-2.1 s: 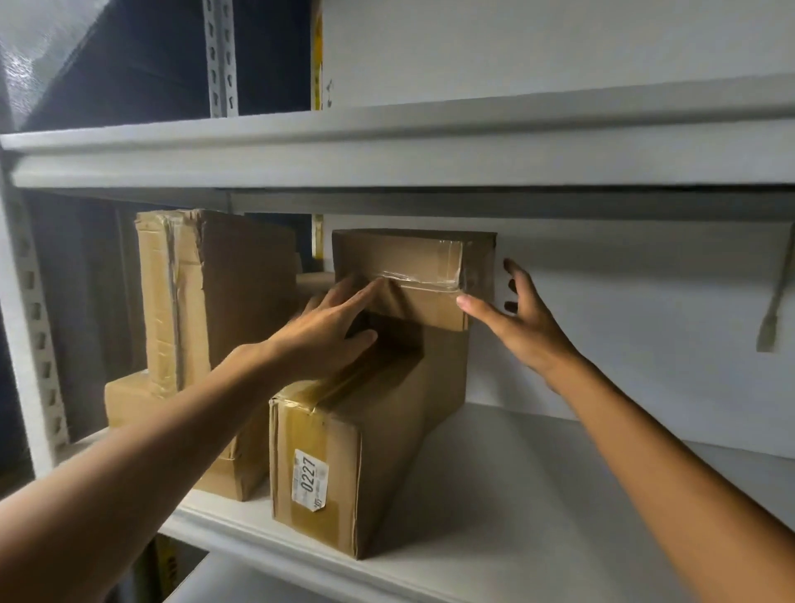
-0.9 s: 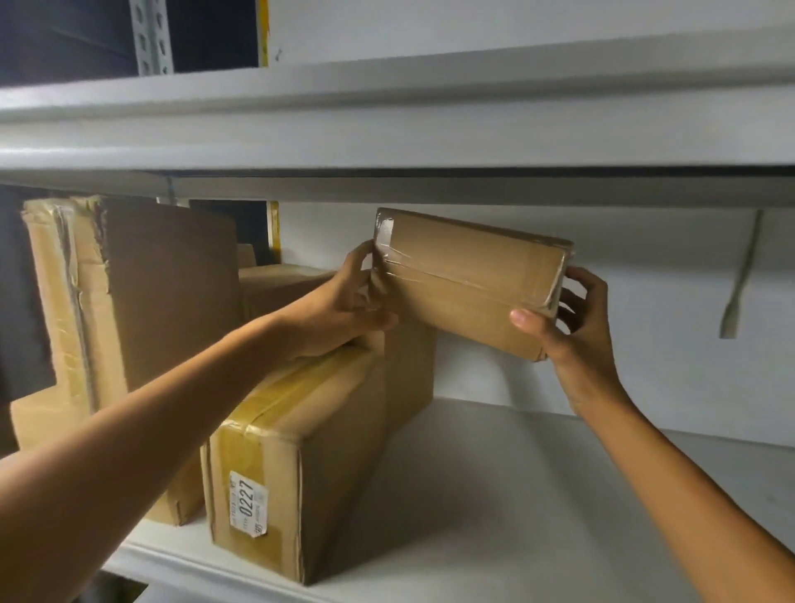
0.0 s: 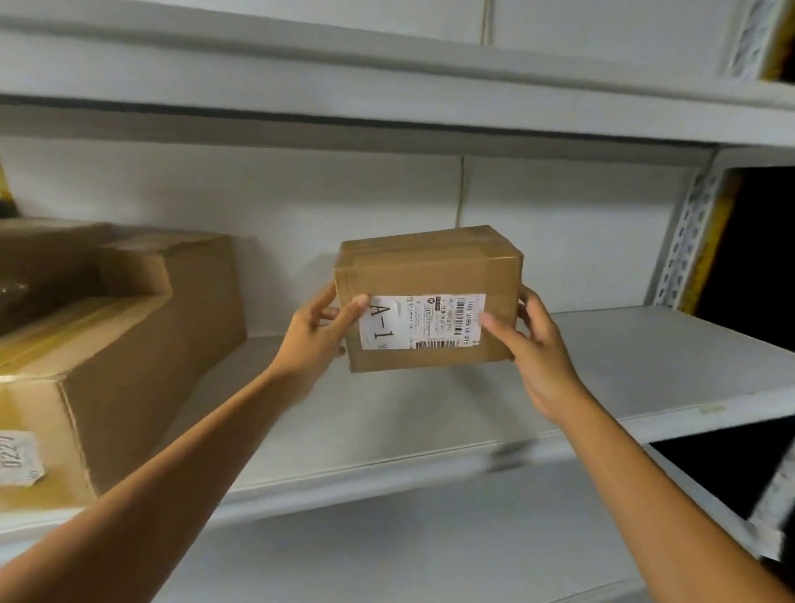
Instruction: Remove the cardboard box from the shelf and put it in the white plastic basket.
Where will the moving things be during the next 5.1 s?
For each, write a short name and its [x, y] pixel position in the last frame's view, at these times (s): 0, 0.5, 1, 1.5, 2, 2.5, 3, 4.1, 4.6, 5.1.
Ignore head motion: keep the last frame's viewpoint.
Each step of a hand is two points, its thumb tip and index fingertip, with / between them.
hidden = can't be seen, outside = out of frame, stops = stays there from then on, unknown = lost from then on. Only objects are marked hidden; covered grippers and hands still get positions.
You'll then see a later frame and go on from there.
flat cardboard box with A-1 shipping label: [429, 302] [612, 363] outside hidden hidden hidden hidden outside stops
left hand: [374, 302]/[375, 289] [548, 407]/[517, 311] outside unknown
right hand: [479, 315]/[493, 282] [706, 388]/[701, 362] unknown

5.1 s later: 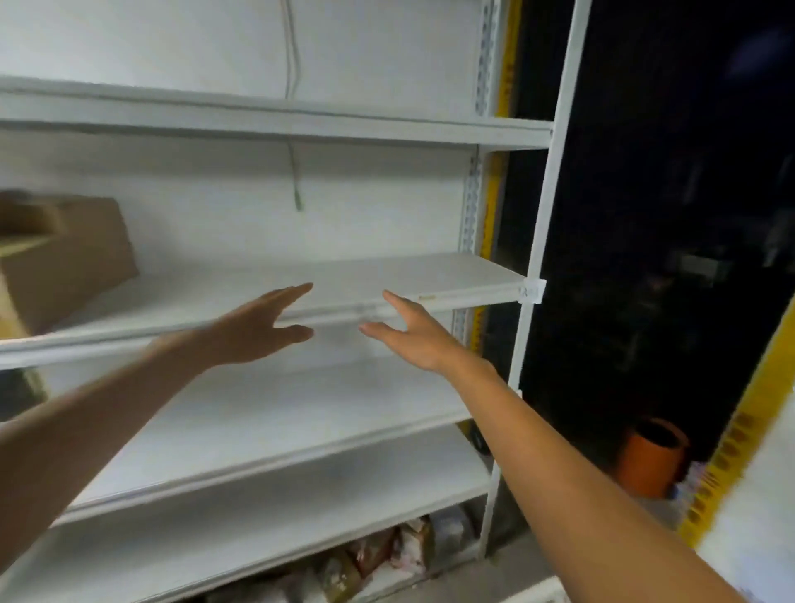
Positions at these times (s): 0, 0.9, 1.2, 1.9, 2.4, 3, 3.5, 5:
yellow-taped cardboard box with 0227 sticker: [31, 283] [31, 283] [31, 283] [35, 287] [92, 278] [266, 257] [477, 355] outside
left hand: [309, 331]/[310, 281] outside outside outside/[2, 253] [36, 246]/[51, 231] [233, 254]/[240, 223] [453, 343]/[457, 311] outside
right hand: [361, 321]/[383, 290] [41, 285]/[68, 256] [28, 250]/[55, 236] [34, 251]/[35, 259] [97, 257]/[94, 256] [272, 256]/[277, 235] [481, 359]/[497, 332] outside

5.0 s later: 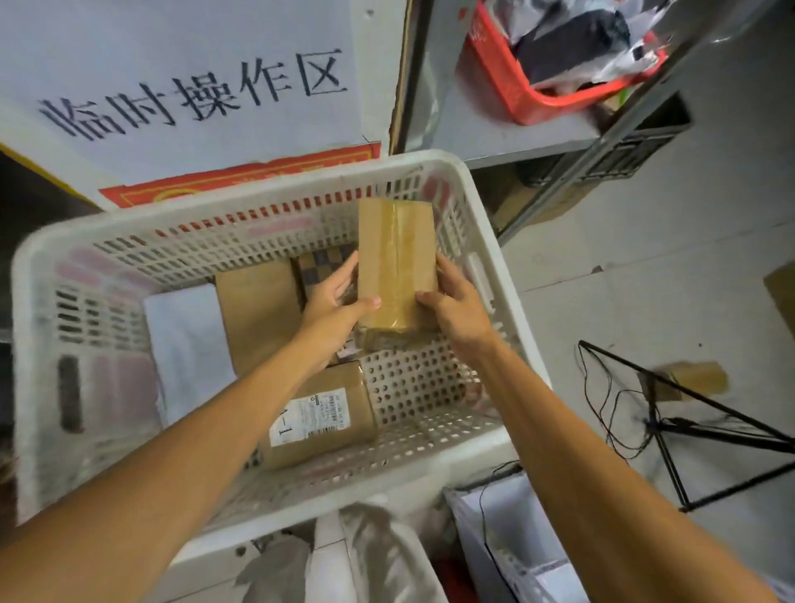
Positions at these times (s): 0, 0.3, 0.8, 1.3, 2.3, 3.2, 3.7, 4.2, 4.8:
yellow-taped cardboard box with 0227 sticker: [396, 270] [413, 251] [416, 239] [417, 240] hidden hidden hidden hidden hidden
left hand: [379, 301]/[357, 249] [398, 282]/[381, 241] [407, 281]/[388, 251] [398, 297]/[388, 255] unknown
right hand: [418, 296]/[424, 253] [412, 275]/[447, 233] [396, 297]/[423, 236] [394, 298]/[408, 244] unknown

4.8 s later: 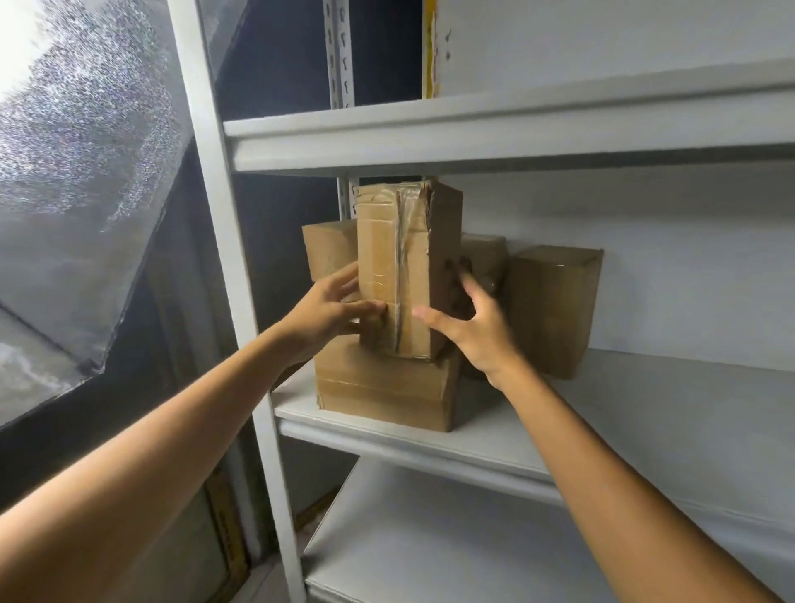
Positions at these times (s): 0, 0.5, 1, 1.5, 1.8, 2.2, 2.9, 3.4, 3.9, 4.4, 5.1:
worn taped cardboard box with slanted A-1 label: [407, 270] [523, 279] outside outside hidden hidden hidden hidden hidden hidden hidden
left hand: [383, 306]/[385, 270] [510, 318]/[485, 258] outside outside unknown
right hand: [414, 307]/[455, 268] [533, 323]/[549, 293] outside unknown

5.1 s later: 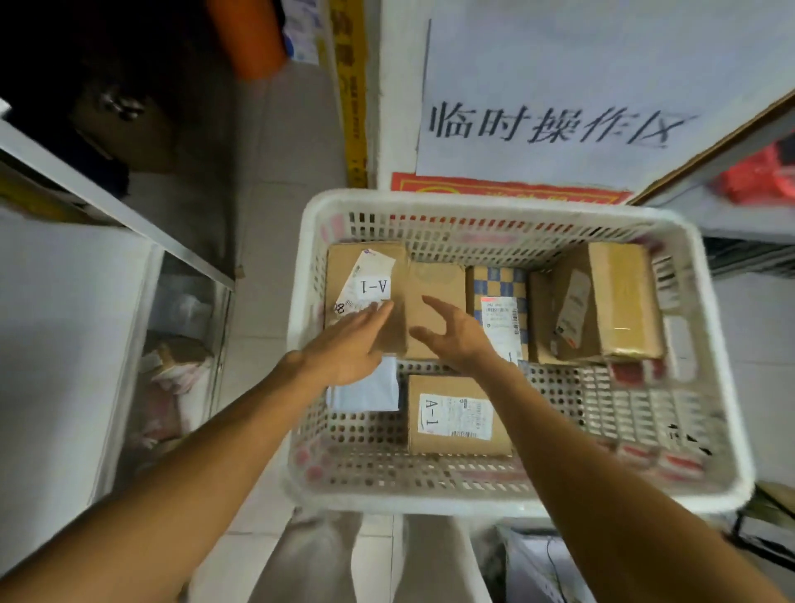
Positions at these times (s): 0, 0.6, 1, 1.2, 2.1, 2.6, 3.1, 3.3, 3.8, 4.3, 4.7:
left hand: [380, 347]/[389, 293] [116, 208]/outside unknown
right hand: [411, 326]/[424, 296] [167, 117]/outside unknown

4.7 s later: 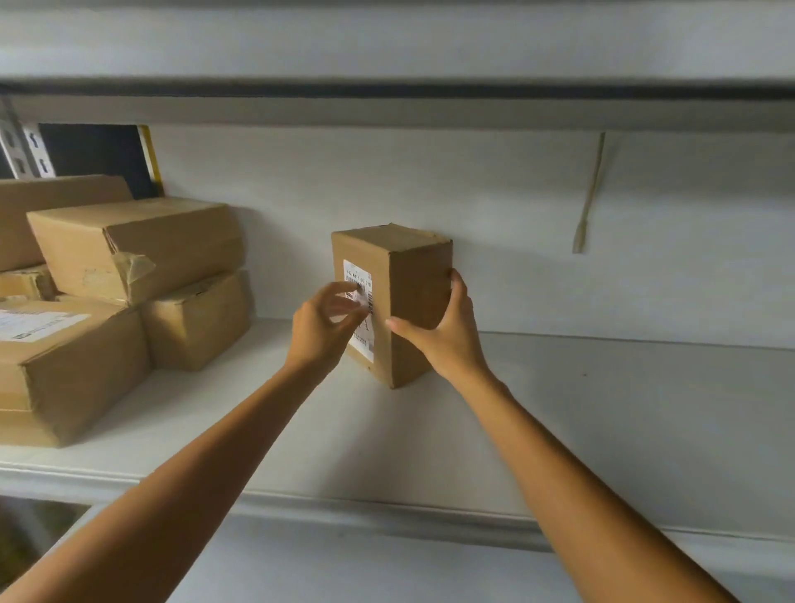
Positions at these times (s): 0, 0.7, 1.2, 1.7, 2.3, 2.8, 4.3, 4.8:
neat cardboard box with upright A-1 label: [394, 303] [591, 338] hidden hidden hidden hidden hidden hidden
left hand: [368, 305]/[358, 287] [541, 333]/[548, 303] outside unknown
right hand: [389, 317]/[449, 269] [630, 363]/[688, 325] unknown

